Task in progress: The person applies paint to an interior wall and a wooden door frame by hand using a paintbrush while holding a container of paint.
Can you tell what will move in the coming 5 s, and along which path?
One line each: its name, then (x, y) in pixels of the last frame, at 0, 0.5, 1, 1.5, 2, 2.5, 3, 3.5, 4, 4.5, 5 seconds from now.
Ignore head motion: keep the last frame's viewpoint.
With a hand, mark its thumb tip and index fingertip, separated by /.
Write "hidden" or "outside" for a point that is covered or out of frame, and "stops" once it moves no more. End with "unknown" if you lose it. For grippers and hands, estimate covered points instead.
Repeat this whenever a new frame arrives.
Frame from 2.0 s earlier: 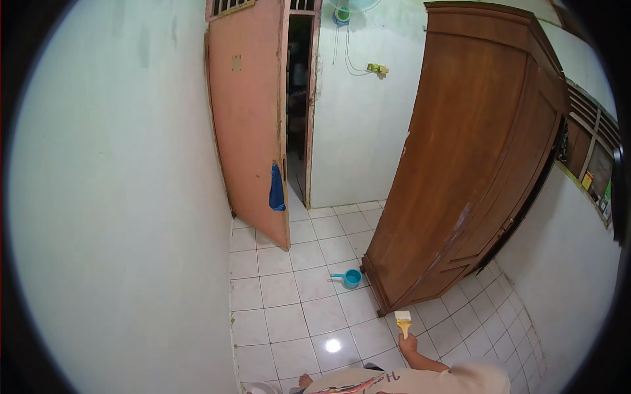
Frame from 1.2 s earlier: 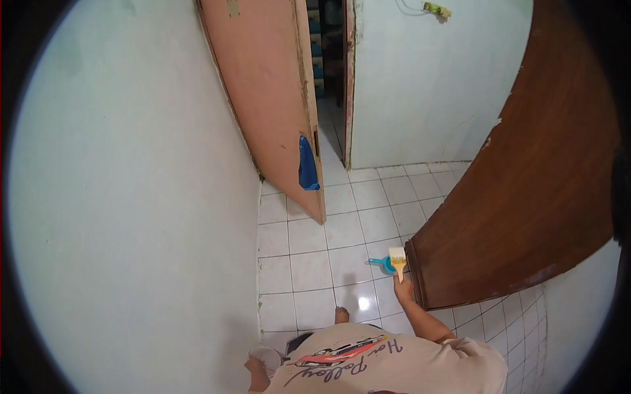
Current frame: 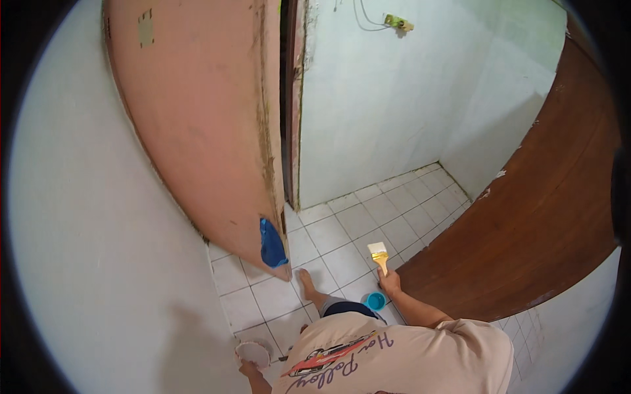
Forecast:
yellow-handled paintbrush: (380, 257) (373, 255) (379, 260) (374, 251) (383, 221) (405, 216) (435, 208) (446, 199) (471, 183) (486, 185) (486, 171)
small paint bucket with red-patterned handle: (253, 355) (254, 356) (255, 358) (267, 316) (279, 272) (292, 232) (328, 201) (354, 185) (393, 173) (422, 164) (434, 157)
pink wooden door: (202, 138) (188, 119) (145, 190) (151, 196) (151, 196) hidden hidden hidden hidden hidden hidden
left hand: (242, 357)/(247, 359) (250, 339)/(253, 343) (258, 334)/(259, 338) (267, 309)/(268, 315) (285, 254)/(283, 260) (308, 218)/(304, 225) (334, 192)/(330, 198) (357, 176)/(354, 181) (396, 160)/(394, 164) (423, 156)/(421, 159) (433, 151)/(431, 154)
right hand: (378, 268)/(383, 272) (371, 264)/(376, 271) (377, 268)/(382, 276) (371, 257)/(375, 267) (380, 226)/(382, 237) (401, 219)/(400, 230) (430, 209)/(427, 215) (442, 199)/(438, 204) (467, 183)/(465, 187) (482, 184)/(480, 188) (483, 170)/(481, 173)

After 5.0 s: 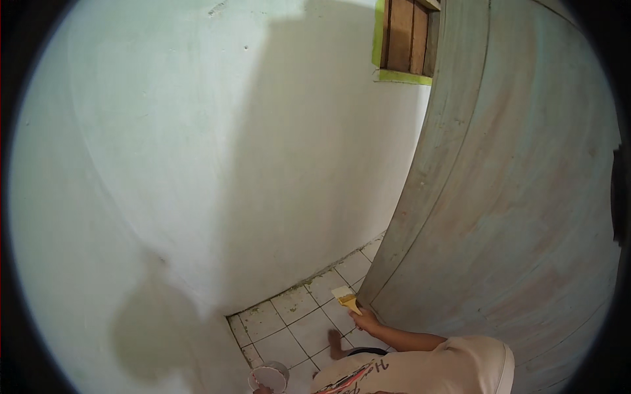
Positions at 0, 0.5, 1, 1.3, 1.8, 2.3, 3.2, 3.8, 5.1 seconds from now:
yellow-handled paintbrush: (349, 300) (326, 261) (330, 258) (330, 263) (335, 269) (338, 266) (304, 273) (286, 275) (272, 274)
small paint bucket with red-patterned handle: (270, 378) (262, 363) (253, 346) (254, 342) hidden hidden (272, 323) (260, 308) (252, 308)
left hand: (258, 380)/(263, 382) (251, 340)/(256, 343) (251, 321)/(255, 324) (251, 318)/(255, 321) (253, 321)/(257, 324) (258, 324)/(262, 326) (253, 312)/(258, 313) (239, 295)/(245, 294) (231, 296)/(237, 293)
right hand: (349, 311)/(354, 317) (325, 269)/(327, 279) (327, 265)/(329, 273) (328, 271)/(329, 280) (334, 277)/(336, 286) (336, 274)/(339, 282) (309, 281)/(316, 284) (300, 279)/(298, 277) (290, 268)/(288, 275)

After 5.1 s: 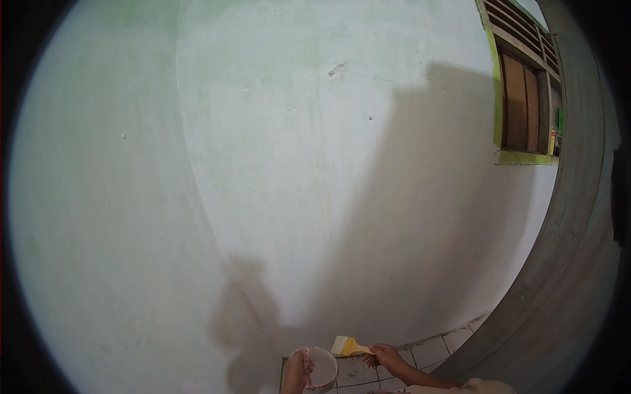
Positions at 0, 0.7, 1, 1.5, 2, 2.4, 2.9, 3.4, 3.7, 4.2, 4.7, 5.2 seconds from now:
yellow-handled paintbrush: (351, 347) (345, 342) (339, 339) (304, 346) (305, 343) (305, 341) (314, 340) (344, 274) (407, 133) (435, 4) (431, 1) outside
small paint bucket with red-patterned handle: (317, 369) (305, 365) (292, 349) (293, 349) (293, 349) (292, 349) (295, 350) (290, 354) (288, 366) hidden hidden hidden
left hand: (302, 352)/(310, 352) (274, 341)/(296, 353) (259, 319)/(287, 333) (262, 308)/(290, 324) (266, 309)/(293, 327) (260, 310)/(290, 324) (254, 314)/(285, 325) (246, 328)/(272, 336) (253, 339)/(274, 347) (260, 336)/(277, 342) (275, 331)/(291, 335) (272, 338)/(288, 344)
right hand: (371, 346)/(366, 352) (370, 341)/(365, 349) (364, 337)/(358, 336) (309, 348)/(307, 342) (293, 345)/(279, 340) (306, 344)/(306, 341) (338, 327)/(335, 334) (381, 272)/(373, 280) (444, 151)/(431, 151) (449, 17)/(445, 15) outside outside

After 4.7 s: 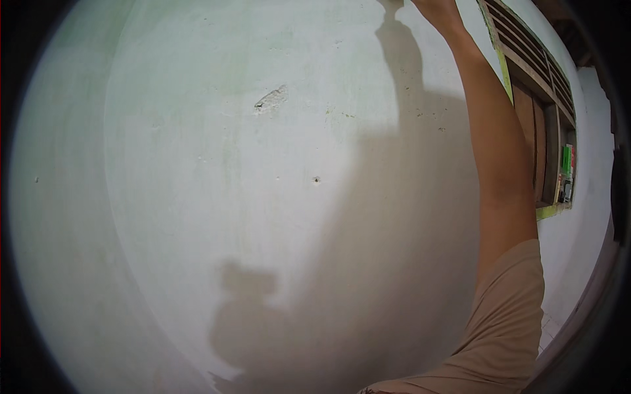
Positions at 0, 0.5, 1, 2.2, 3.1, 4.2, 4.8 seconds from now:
yellow-handled paintbrush: outside outside outside (433, 10) (390, 36) (276, 122) outside
right hand: outside outside outside (450, 16)/(450, 12) (412, 43)/(410, 38) (317, 149)/(313, 130) outside

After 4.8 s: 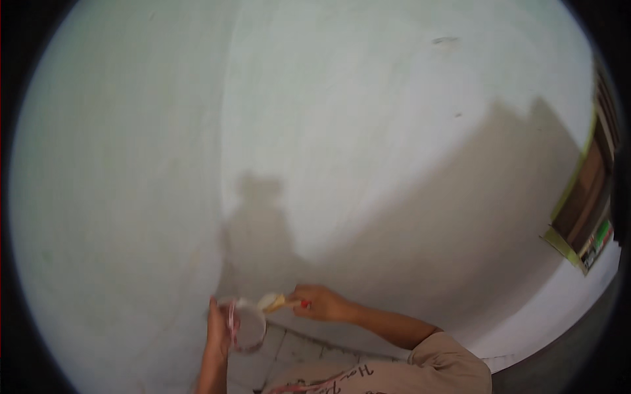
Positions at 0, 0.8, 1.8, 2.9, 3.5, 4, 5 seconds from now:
yellow-handled paintbrush: (277, 301) hidden (256, 286) (542, 22) (541, 13) (528, 9) outside
small paint bucket with red-patterned handle: (245, 326) (235, 299) (234, 301) (251, 298) (257, 283) (258, 279) hidden
left hand: (211, 295)/(237, 305) (203, 249)/(232, 269) (195, 251)/(225, 269) (214, 275)/(238, 288) (228, 265)/(248, 275) (233, 265)/(249, 276) (236, 277)/(247, 291)
right hand: (297, 308)/(290, 299) (231, 302)/(225, 297) (286, 274)/(280, 282) (548, 26)/(545, 25) (548, 22)/(550, 19) (538, 20)/(540, 20) (511, 2)/outside

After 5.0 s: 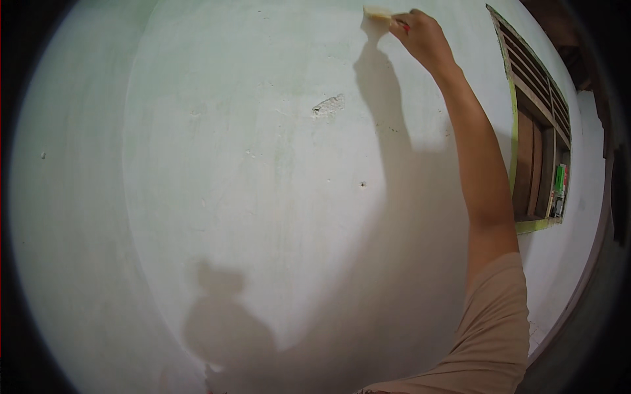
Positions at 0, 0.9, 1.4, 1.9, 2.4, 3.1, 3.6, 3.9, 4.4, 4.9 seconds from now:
yellow-handled paintbrush: (381, 17) (374, 3) (375, 2) (436, 7) (434, 39) (418, 40) (425, 50) (424, 43) (416, 37) (347, 42)
left hand: (208, 390)/outside outside outside outside outside outside outside outside outside outside
right hand: (396, 22)/(399, 18) (387, 6)/(391, 8) (383, 3)/(389, 7) (441, 18)/(445, 19) (442, 57)/(446, 57) (425, 58)/(432, 57) (439, 65)/(443, 63) (438, 61)/(440, 59) (429, 57)/(431, 56) (369, 74)/(366, 56)

